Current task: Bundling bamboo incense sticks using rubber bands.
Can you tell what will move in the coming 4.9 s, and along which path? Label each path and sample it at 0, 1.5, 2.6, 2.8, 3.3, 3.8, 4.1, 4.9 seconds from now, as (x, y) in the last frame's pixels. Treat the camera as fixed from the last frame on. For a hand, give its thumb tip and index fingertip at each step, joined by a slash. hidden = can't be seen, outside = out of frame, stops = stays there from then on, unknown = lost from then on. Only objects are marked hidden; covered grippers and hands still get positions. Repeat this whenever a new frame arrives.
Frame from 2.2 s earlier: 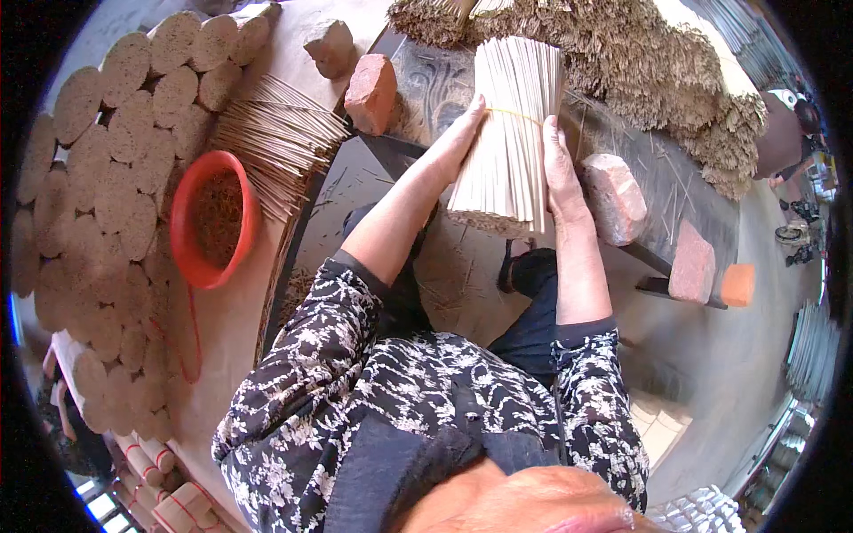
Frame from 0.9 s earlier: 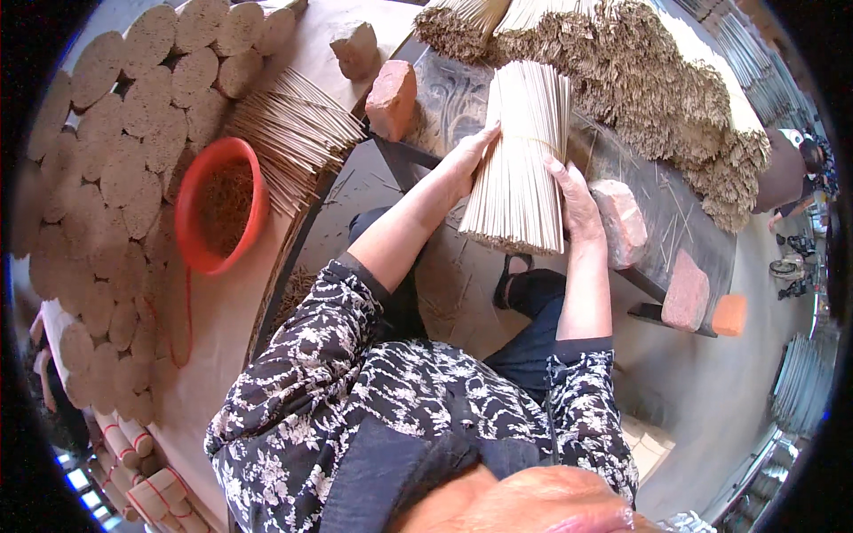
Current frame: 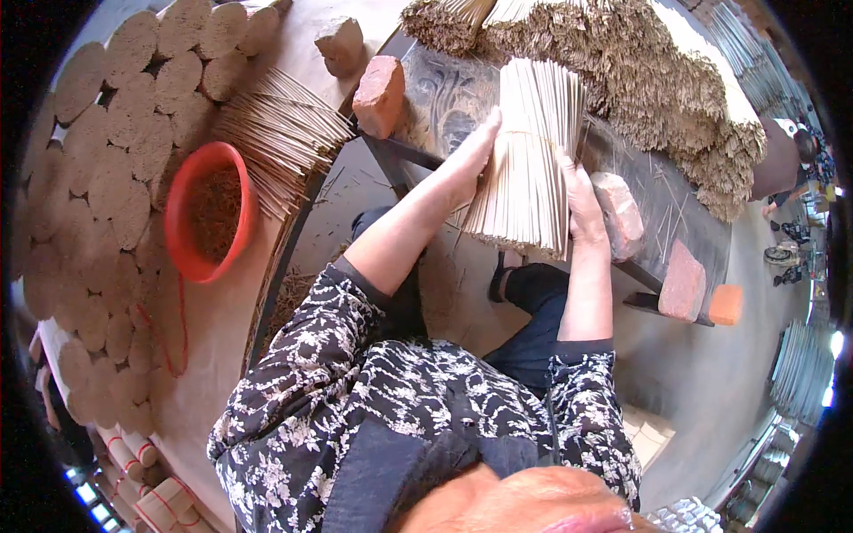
large banded bundle of bamboo sticks: (529, 156) (501, 144) (525, 151) (532, 154) (526, 155) (557, 90) (559, 90) (537, 94)
left hand: (496, 110)/(519, 131) (451, 98)/(495, 118) (452, 105)/(491, 124) (480, 106)/(500, 125) (496, 117)/(517, 131) (502, 69)/(513, 34) (487, 52)/(525, 49) (471, 69)/(498, 52)
right hand: (564, 151)/(547, 146) (554, 134)/(515, 134) (582, 141)/(548, 142) (583, 148)/(550, 153) (581, 144)/(543, 137) (639, 94)/(613, 65) (635, 102)/(609, 72) (588, 103)/(607, 38)

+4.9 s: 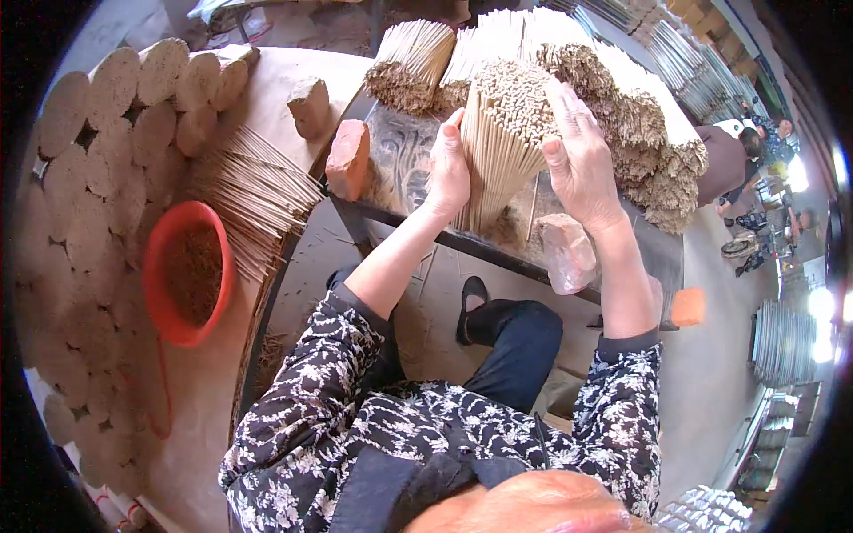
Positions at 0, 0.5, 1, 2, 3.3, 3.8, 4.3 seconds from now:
left hand: (447, 128)/(468, 112) (459, 129)/(470, 110) (464, 129)/(473, 112) (486, 139)/(476, 106) (460, 128)/(475, 111) (443, 118)/(469, 112) (442, 109)/(477, 123)
right hand: (546, 143)/(557, 88) (564, 113)/(560, 82) (543, 84)/(557, 59) (531, 47)/(547, 65) (520, 96)/(524, 67) (604, 88)/(577, 71) (561, 166)/(541, 143)

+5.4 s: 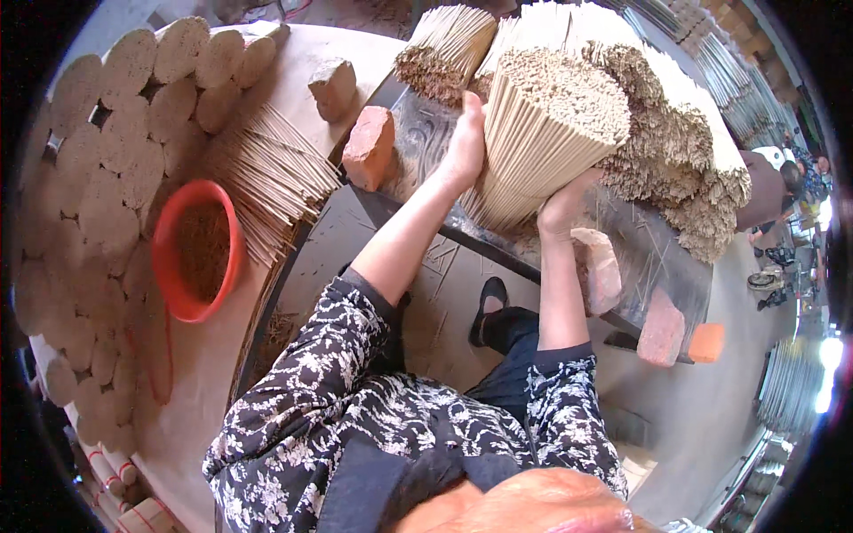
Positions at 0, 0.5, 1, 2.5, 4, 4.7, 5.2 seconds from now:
large banded bundle of bamboo sticks: (538, 136) (538, 140) (537, 138) (554, 128) (534, 128) stops
left hand: (459, 89)/(510, 97) (459, 100)/(496, 99) (454, 104)/(490, 105) (473, 103)/(518, 108) (451, 102)/(472, 88) (468, 108)/(507, 103) (467, 111)/(501, 98)

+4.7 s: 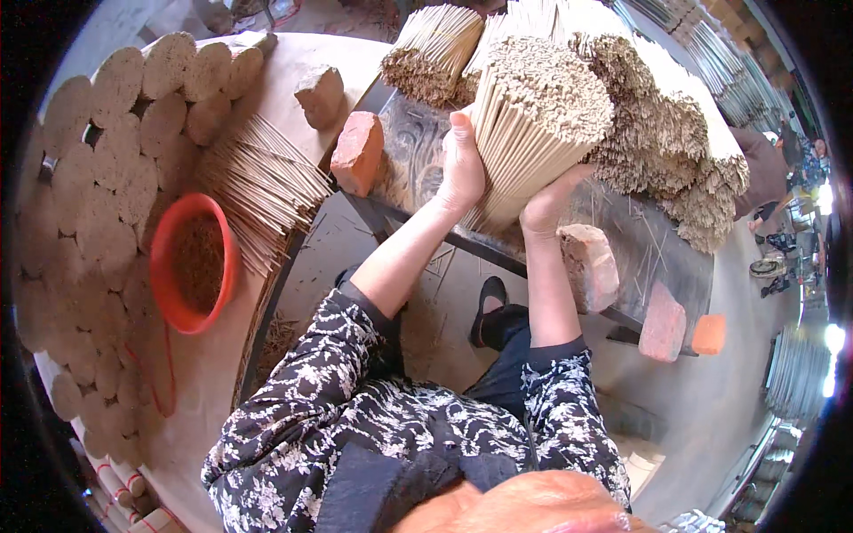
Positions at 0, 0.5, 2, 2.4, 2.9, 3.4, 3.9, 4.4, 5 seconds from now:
red strap with yellow marker: (171, 369) (171, 369) (223, 333) (219, 376) (371, 289) (662, 342) (513, 59) (498, 126) (606, 149)
left hand: (455, 116)/(498, 107) (455, 119)/(491, 102) (225, 292)/(215, 292) (202, 303)/(201, 303) (481, 337)/(481, 326) (467, 121)/(473, 116) (457, 37)/(450, 38) (443, 124)/(433, 121) (507, 144)/(499, 154)
right hand: (593, 169)/(571, 132) (598, 175)/(573, 132) (605, 222)/(581, 203) (590, 219)/(564, 206) (501, 339)/(489, 286) (651, 217)/(650, 213) (608, 104)/(616, 114) (580, 163)/(588, 169) (546, 166)/(553, 175)

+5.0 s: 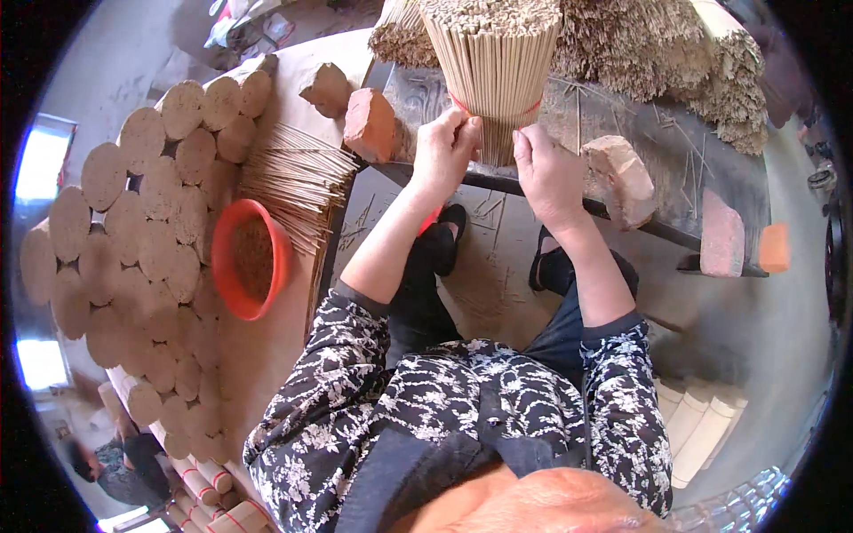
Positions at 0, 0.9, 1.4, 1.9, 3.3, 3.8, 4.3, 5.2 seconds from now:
red strap with yellow marker: (528, 112) (508, 120) (508, 123) (499, 114) (447, 127) (444, 198) (207, 313) (273, 327)
left hand: (478, 121)/(475, 132) (506, 133)/(511, 137) (503, 130)/(506, 131) (477, 112)/(465, 112) (444, 121)/(467, 124) (449, 273)/(463, 227) (238, 314)/(235, 315) (317, 214)/(315, 210)
right hand: (519, 134)/(531, 142) (503, 168)/(502, 162) (520, 164)/(513, 167) (546, 148)/(541, 152) (472, 191)/(471, 186) (451, 244)/(440, 230) (474, 210)/(475, 208) (470, 244)/(472, 243)

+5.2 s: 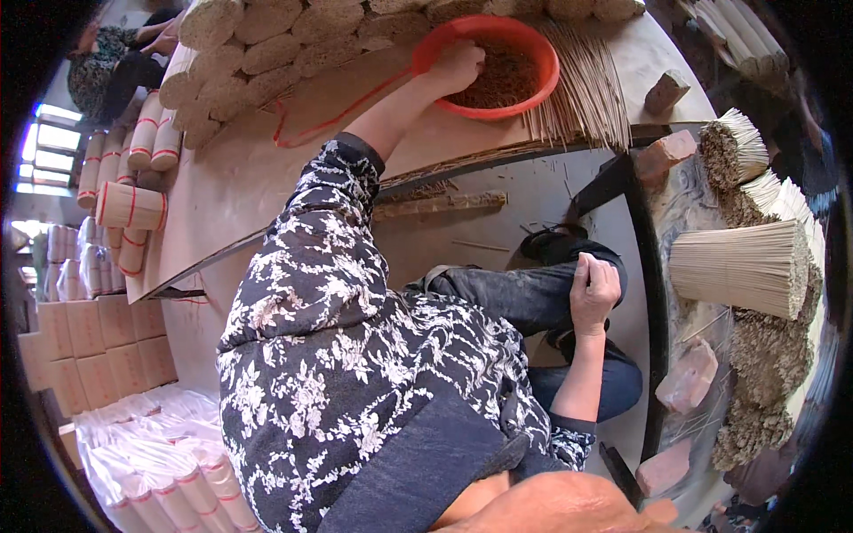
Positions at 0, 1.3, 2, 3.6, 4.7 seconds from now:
yellow rubber band: hidden (602, 201) (615, 254) (650, 322) (759, 264)
left hand: (478, 67)/(479, 62) (586, 194)/(586, 199) (602, 255)/(601, 255) (610, 322)/(602, 311) (802, 194)/(785, 205)
right hand: (584, 257)/(585, 258) (629, 241)/(610, 223) (627, 263)/(620, 262) (710, 322)/(713, 318) (801, 323)/(793, 303)

